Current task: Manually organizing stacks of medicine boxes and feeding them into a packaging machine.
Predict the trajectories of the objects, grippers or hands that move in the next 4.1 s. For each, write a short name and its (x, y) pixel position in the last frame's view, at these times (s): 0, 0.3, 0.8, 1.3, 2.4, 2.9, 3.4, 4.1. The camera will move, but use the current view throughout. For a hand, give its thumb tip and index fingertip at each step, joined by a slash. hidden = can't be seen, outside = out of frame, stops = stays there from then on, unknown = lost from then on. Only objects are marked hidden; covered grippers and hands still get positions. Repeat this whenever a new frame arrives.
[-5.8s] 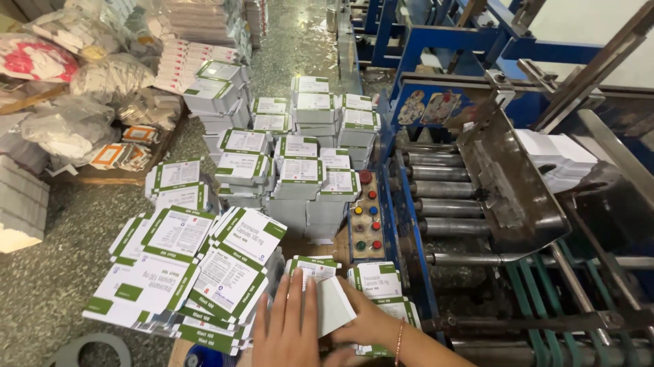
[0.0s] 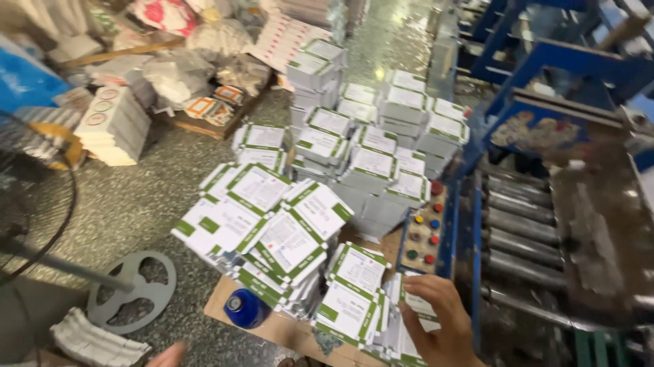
left hand: outside/(174, 351) (303, 347)/(272, 327) (241, 285)/(220, 249) (260, 227)/(243, 189) (237, 246)/(246, 208) (233, 251)/(243, 210) stops
right hand: (404, 302)/(411, 286) (342, 294)/(344, 269) (256, 241)/(248, 210) (263, 246)/(264, 203) (271, 233)/(272, 204) (265, 235)/(266, 203) (264, 235)/(267, 203) (270, 240)/(269, 205)

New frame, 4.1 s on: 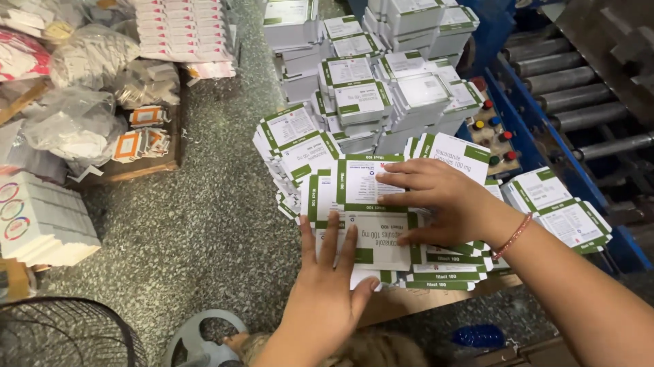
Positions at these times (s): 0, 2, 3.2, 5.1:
left hand: (374, 282)/(350, 232) (331, 221)/(281, 201) (325, 266)/(258, 230) (407, 311)/(410, 307)

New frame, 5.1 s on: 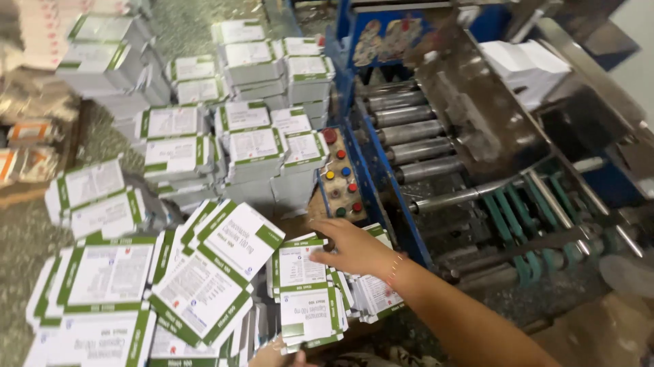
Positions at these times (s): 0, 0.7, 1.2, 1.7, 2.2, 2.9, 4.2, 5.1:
bundle of flat green-and-white medicine cartons: (307, 291) (307, 293) (297, 302) (289, 300) (295, 303) (312, 284) (307, 301) (280, 296)
left hand: (294, 336)/(302, 330) (328, 328)/(339, 323) (319, 330)/(328, 323) (313, 338)/(324, 352) (319, 351)/(320, 356) (307, 320)/(311, 311) (312, 337)/(327, 340) (313, 356)/(266, 312)
right hand: (314, 259)/(314, 225) (297, 267)/(306, 245) (298, 254)/(297, 238) (306, 256)/(322, 254) (351, 263)/(347, 248) (370, 265)/(368, 253) (339, 287)/(346, 256) (342, 298)/(322, 276)

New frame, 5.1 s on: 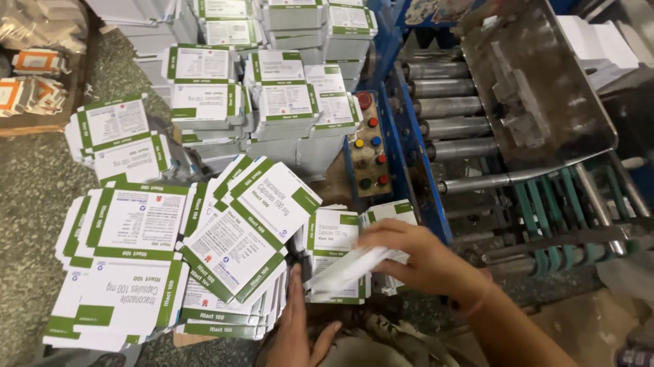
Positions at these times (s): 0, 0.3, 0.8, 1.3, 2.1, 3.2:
bundle of flat green-and-white medicine cartons: (353, 270) (328, 265) (406, 246) (386, 249) (367, 265) (389, 266)
left hand: (334, 324)/(291, 277) (329, 282)/(303, 254) (377, 277)/(370, 264) (394, 259)/(391, 260) (354, 283)/(336, 242) (389, 294)/(360, 240)
right hand: (374, 273)/(357, 249) (351, 289)/(345, 244) (420, 231)/(416, 210) (385, 236)/(405, 234) (376, 283)/(381, 224) (407, 300)/(404, 231)

